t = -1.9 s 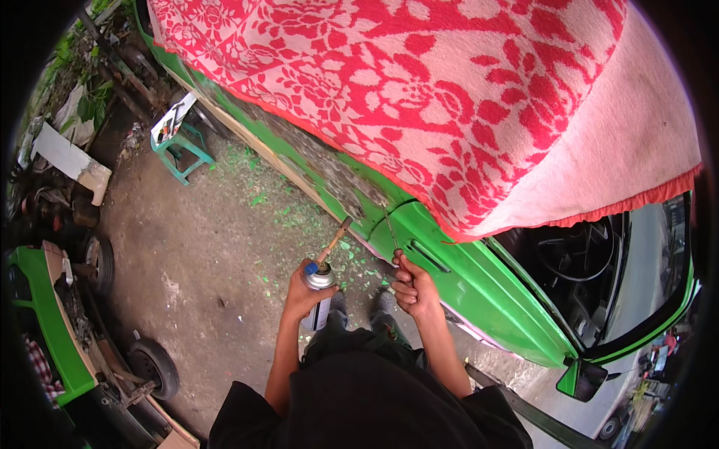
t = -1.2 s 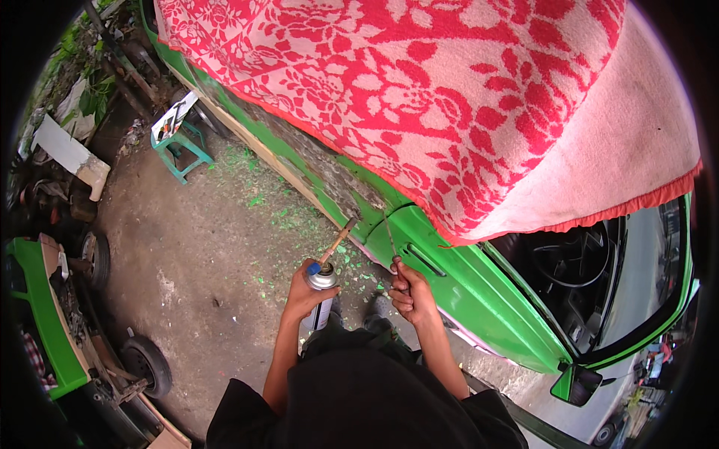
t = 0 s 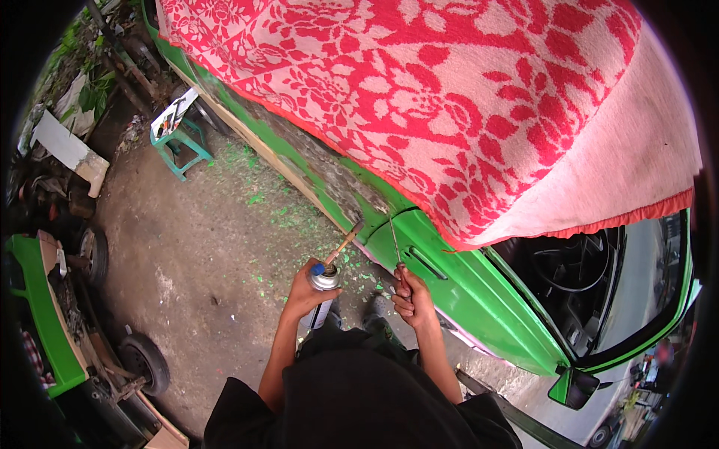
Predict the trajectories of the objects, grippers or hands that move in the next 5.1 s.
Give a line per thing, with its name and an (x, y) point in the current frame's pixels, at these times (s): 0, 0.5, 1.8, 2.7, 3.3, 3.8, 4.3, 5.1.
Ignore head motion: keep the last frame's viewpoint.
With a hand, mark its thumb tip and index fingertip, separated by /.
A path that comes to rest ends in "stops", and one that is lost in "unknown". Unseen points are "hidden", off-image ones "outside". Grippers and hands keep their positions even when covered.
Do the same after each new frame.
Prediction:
gas canister blowtorch: (325, 277) (338, 270) (321, 276) (316, 275) (319, 276) (318, 278) (316, 278) (324, 278)
right hand: (407, 267)/(400, 276) (407, 272)/(401, 280) (401, 262)/(398, 272) (392, 261)/(389, 269) (405, 275)/(400, 285) stops

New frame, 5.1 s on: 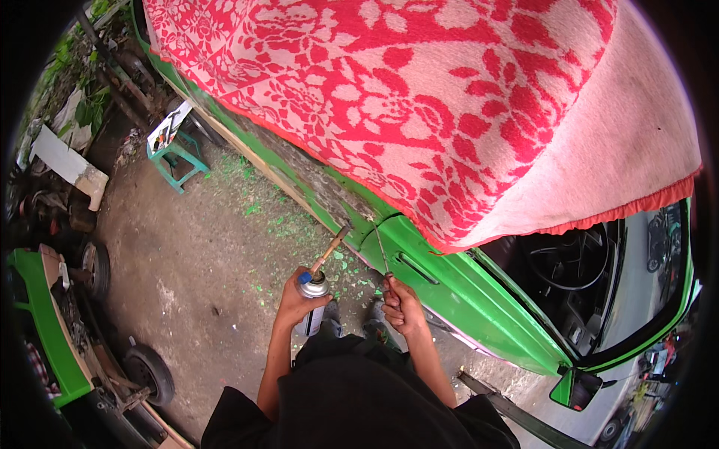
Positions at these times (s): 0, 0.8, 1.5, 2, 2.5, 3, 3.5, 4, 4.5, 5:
gas canister blowtorch: (313, 286) (317, 286) (311, 287) (322, 285) (323, 281) (303, 286) (304, 295) (315, 321) (294, 318) (311, 316)
left hand: (332, 299)/(315, 283) (335, 299)/(320, 281) (330, 299)/(314, 282) (337, 300)/(324, 281) (338, 297)/(325, 278) (321, 297)/(306, 280) (323, 308)/(306, 293) (333, 333)/(318, 317) (312, 331)/(295, 315) (332, 323)/(313, 311)

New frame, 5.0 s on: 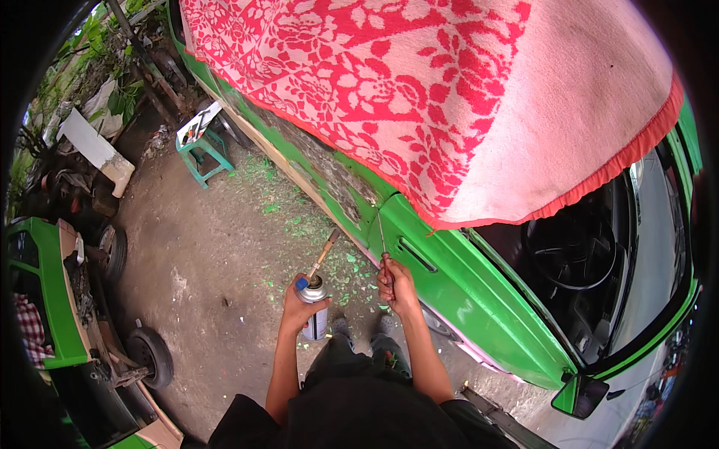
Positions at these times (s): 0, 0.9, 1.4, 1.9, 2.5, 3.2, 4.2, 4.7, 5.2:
gas canister blowtorch: (311, 291) (306, 272) (319, 268) (313, 269) (319, 269) (314, 270) (324, 264) (321, 264) (316, 265)
long thin scraper with red handle: (384, 248) (358, 218) (386, 254) (381, 248) (378, 246) (382, 251) (380, 245) stops
left hand: (330, 300)/(314, 287) (325, 284)/(309, 269) (334, 281)/(321, 265) (331, 282)/(317, 266) (336, 283)/(323, 265) (330, 283)/(317, 267) (339, 278)/(327, 263) (337, 277)/(324, 261) (333, 277)/(319, 263)
right hand: (389, 257)/(383, 265) (365, 225)/(359, 235) (392, 265)/(384, 274) (388, 257)/(381, 267) (384, 256)/(377, 265) (386, 262)/(380, 272) (386, 254)/(379, 264) stops

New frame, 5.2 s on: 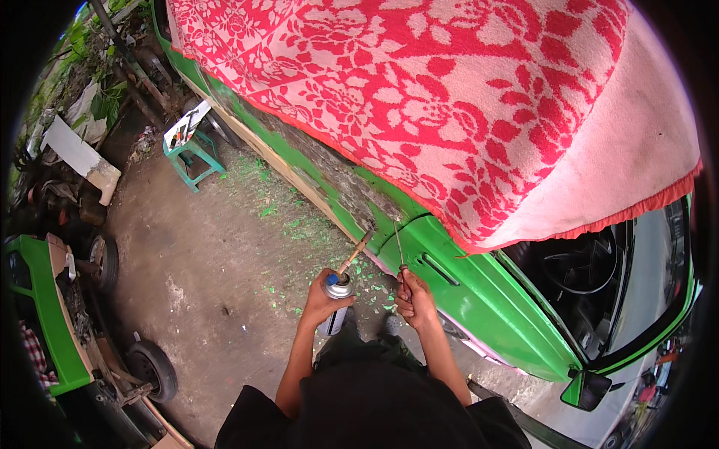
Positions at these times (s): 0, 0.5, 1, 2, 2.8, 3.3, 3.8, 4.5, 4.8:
gas canister blowtorch: (338, 286) (337, 281) (337, 286) (341, 284) (339, 278) (323, 278) (321, 281) (323, 284) (328, 283)
left hand: (357, 298)/(341, 283) (355, 294)/(341, 278) (355, 299)/(339, 282) (354, 298)/(342, 281) (355, 291)/(341, 274) (340, 289)/(324, 274) (340, 291)/(323, 277) (342, 295)/(325, 279) (346, 295)/(330, 280)
right hand: (407, 269)/(402, 280) (401, 262)/(397, 274) (403, 267)/(398, 278) (420, 277)/(413, 286) (420, 274)/(416, 285) (420, 268)/(416, 279) (423, 277)/(418, 287) stops

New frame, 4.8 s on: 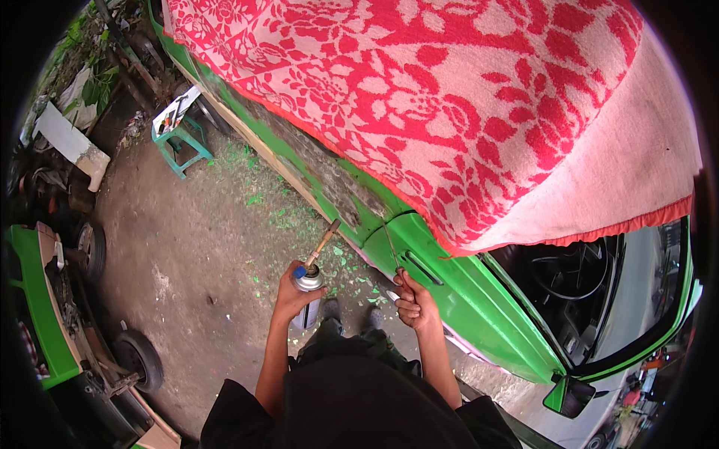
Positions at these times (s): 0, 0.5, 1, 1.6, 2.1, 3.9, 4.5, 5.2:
right hand: (407, 271)/(403, 282) (411, 273)/(408, 285) (407, 272)/(404, 284) (399, 270)/(395, 282) (404, 277)/(399, 291) (395, 277)/(387, 289) unknown

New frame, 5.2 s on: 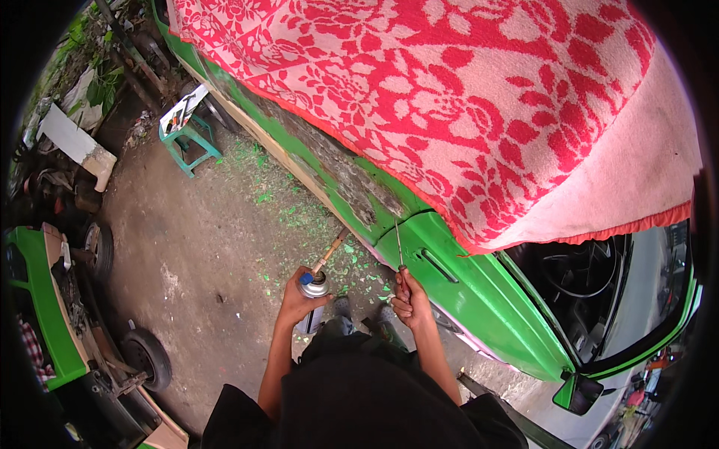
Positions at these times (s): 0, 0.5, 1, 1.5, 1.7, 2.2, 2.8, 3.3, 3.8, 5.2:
gas canister blowtorch: (313, 285) (332, 281) (330, 280) (329, 278) (328, 280) (327, 282) (312, 281) (296, 273) (311, 255) (318, 248)
long thin scraper with red handle: (401, 259) (404, 264) (398, 260) (392, 256) (390, 250) (386, 247) (377, 271) (353, 254) (355, 237) (354, 232)
left hand: (333, 299)/(317, 281) (348, 295)/(334, 277) (344, 294)/(331, 277) (343, 293)/(331, 275) (343, 294)/(330, 277) (344, 292)/(328, 276) (328, 290)/(312, 275) (308, 286)/(295, 269) (318, 270)/(308, 254) (326, 260)/(318, 244)
right hand: (408, 270)/(402, 281) (409, 274)/(403, 284) (403, 270)/(397, 281) (397, 266)/(391, 276) (397, 259)/(393, 265) (395, 256)/(388, 263) (380, 282)/(375, 286) (357, 266)/(350, 269) (356, 244)/(353, 247) (355, 242)/(352, 242)

